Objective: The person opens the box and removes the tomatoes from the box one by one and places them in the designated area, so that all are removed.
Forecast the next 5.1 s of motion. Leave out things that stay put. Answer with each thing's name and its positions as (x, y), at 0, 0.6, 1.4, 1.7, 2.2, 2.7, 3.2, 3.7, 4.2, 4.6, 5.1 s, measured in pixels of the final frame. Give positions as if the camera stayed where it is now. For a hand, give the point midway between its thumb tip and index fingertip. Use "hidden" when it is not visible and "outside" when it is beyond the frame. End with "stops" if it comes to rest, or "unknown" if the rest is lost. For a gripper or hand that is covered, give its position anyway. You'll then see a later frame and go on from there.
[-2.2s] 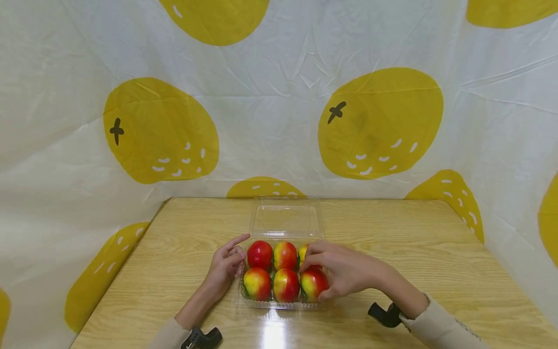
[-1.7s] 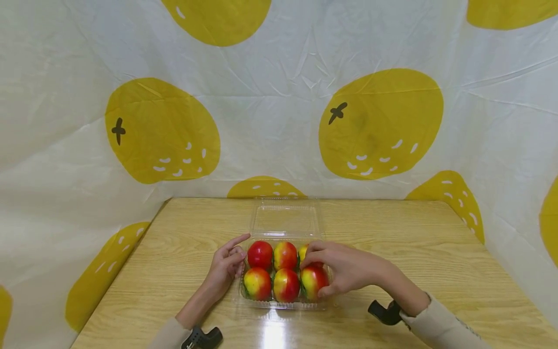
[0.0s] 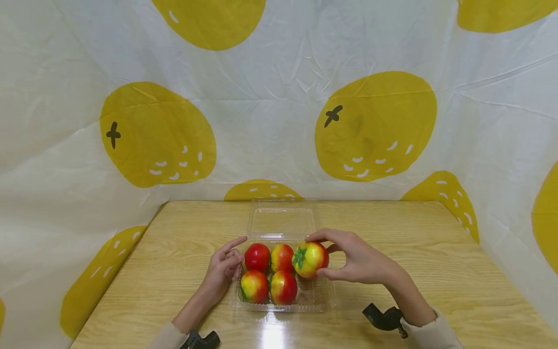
red and yellow tomato: (310, 260) (313, 252) (317, 238) (322, 234) (332, 226) (343, 219) (350, 214) (357, 210) (360, 209) (362, 211) (362, 216)
right hand: (317, 259) (320, 252) (325, 240) (330, 236) (340, 230) (351, 222) (359, 216) (365, 213) (369, 211) (370, 212) (370, 216)

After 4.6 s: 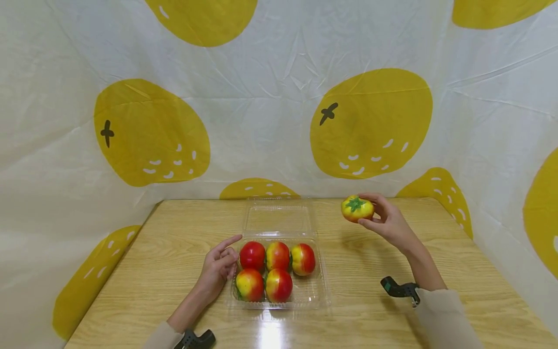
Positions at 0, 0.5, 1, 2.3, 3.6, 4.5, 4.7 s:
red and yellow tomato: (357, 208) (358, 214) (356, 218) (353, 226) stops
right hand: (366, 209) (366, 213) (365, 217) (363, 223) stops

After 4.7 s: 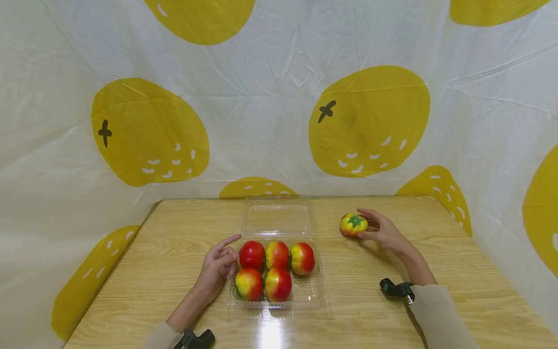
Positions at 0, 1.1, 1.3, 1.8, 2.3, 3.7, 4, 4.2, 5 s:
right hand: (364, 222) (368, 211) (364, 210) (356, 210) (344, 216) (302, 250) (303, 255) (303, 257) (302, 262)

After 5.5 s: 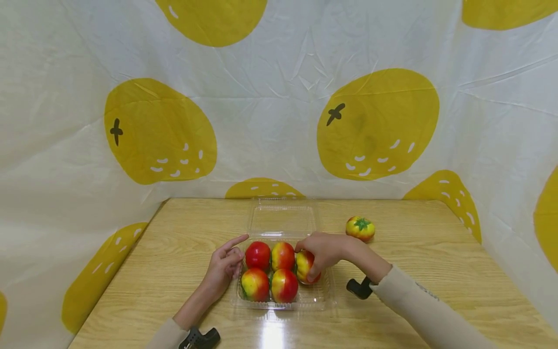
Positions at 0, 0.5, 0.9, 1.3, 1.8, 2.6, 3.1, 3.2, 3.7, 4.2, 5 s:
red and yellow tomato: (308, 268) (308, 263) (310, 256) (311, 249) (314, 242) (324, 237) (330, 236) (331, 235) (338, 231) (348, 225) (368, 215)
right hand: (309, 269) (310, 266) (312, 259) (313, 251) (315, 243) (327, 237) (333, 237) (334, 236) (342, 232) (353, 226) (374, 215)

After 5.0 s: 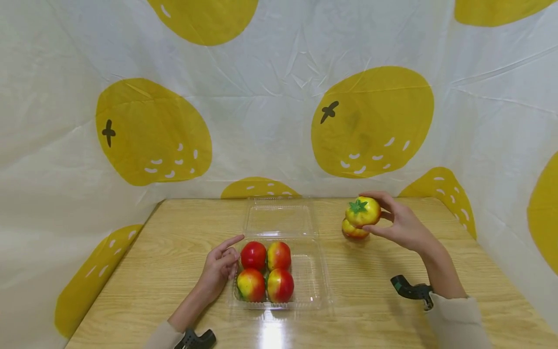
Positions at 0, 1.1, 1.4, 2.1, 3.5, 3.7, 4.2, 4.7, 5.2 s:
red and yellow tomato: (363, 212) (382, 207) (386, 207) (391, 210) (387, 225) stops
right hand: (369, 212) (388, 207) (393, 206) (399, 209) (392, 223) stops

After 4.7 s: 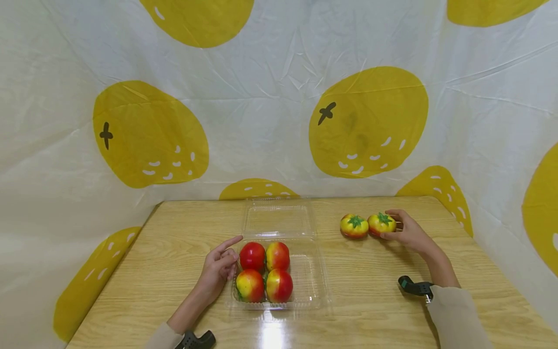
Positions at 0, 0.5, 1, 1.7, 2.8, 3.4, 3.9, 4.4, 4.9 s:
right hand: (390, 224) (390, 224) (389, 225) (390, 224) (393, 214) (382, 209) (372, 210) (358, 213) (345, 218)

